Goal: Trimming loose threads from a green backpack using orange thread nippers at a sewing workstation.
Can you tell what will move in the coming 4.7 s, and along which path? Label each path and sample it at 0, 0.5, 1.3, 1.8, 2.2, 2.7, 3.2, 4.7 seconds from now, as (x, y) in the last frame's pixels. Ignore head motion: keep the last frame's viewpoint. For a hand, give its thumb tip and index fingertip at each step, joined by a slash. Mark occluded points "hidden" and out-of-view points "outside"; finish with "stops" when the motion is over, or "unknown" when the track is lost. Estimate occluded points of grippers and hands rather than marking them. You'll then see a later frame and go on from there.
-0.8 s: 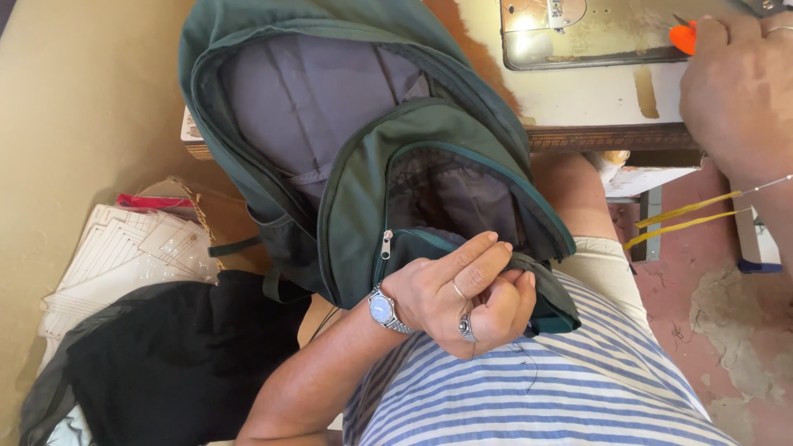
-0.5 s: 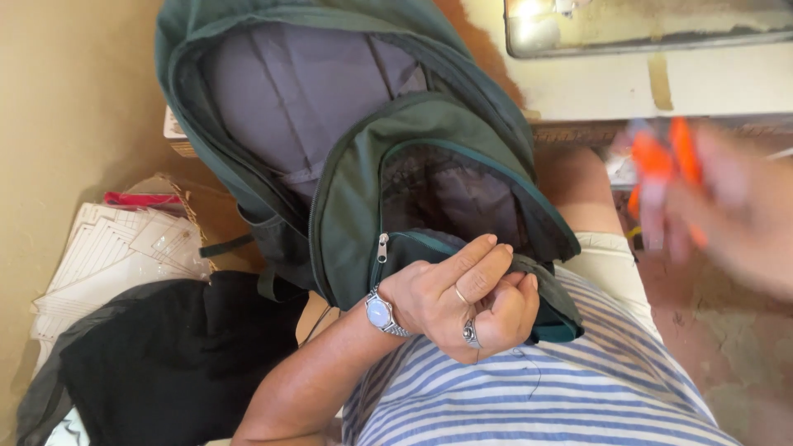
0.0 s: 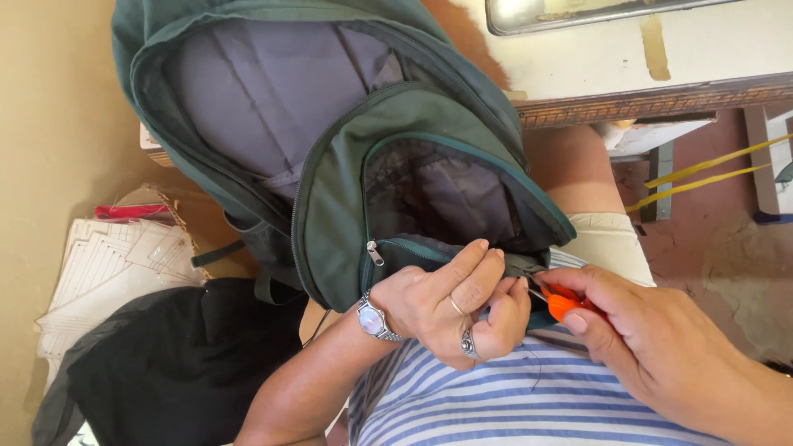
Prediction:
orange thread nippers: (564, 305) (567, 305) (565, 315) (559, 315) (574, 290) (577, 309) (569, 300) (588, 333)
left hand: (522, 286)/(519, 294) (524, 291)/(495, 312) (513, 300)/(523, 314) (524, 318)/(494, 346) (519, 340)/(521, 334) (516, 358)/(516, 344) (510, 352)/(520, 356) (524, 348)/(518, 356)
right hand: (571, 315)/(542, 282) (574, 317)/(543, 282) (580, 331)/(541, 300) (568, 317)/(567, 330) (531, 306)/(523, 299) (540, 316)/(527, 311) (533, 306)/(536, 317) (575, 352)/(550, 334)

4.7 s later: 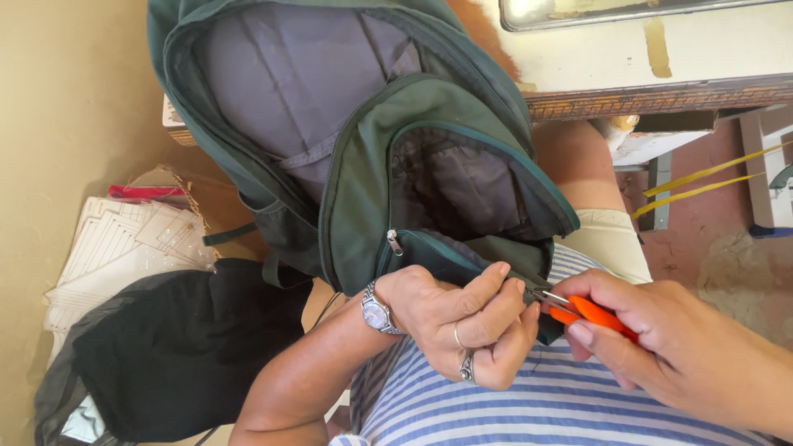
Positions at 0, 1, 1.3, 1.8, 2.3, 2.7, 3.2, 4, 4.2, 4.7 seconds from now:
green backpack: (357, 136) (355, 141) (353, 142) (351, 142) (349, 142) (350, 143) (349, 142) (353, 135) (355, 130) (351, 115)
orange thread nippers: (589, 313) (581, 313) (554, 308) (714, 249) (602, 285) (702, 292) (682, 299) (679, 268) (600, 149) outside
left hand: (530, 314)/(525, 321) (524, 314)/(519, 331) (510, 310)/(516, 332) (513, 301)/(493, 339) (512, 311)/(512, 313) (510, 305)/(513, 309) (509, 300)/(515, 305) (506, 288)/(514, 287) (504, 287)/(512, 280) (468, 204)/(468, 206)
right hand: (576, 330)/(551, 316) (558, 330)/(548, 318) (560, 304)/(558, 322) (767, 229)/(696, 235) (535, 287)/(531, 249) (616, 248)/(610, 245) (604, 256)/(594, 246) (672, 264)/(620, 211) (596, 179)/(605, 120) outside

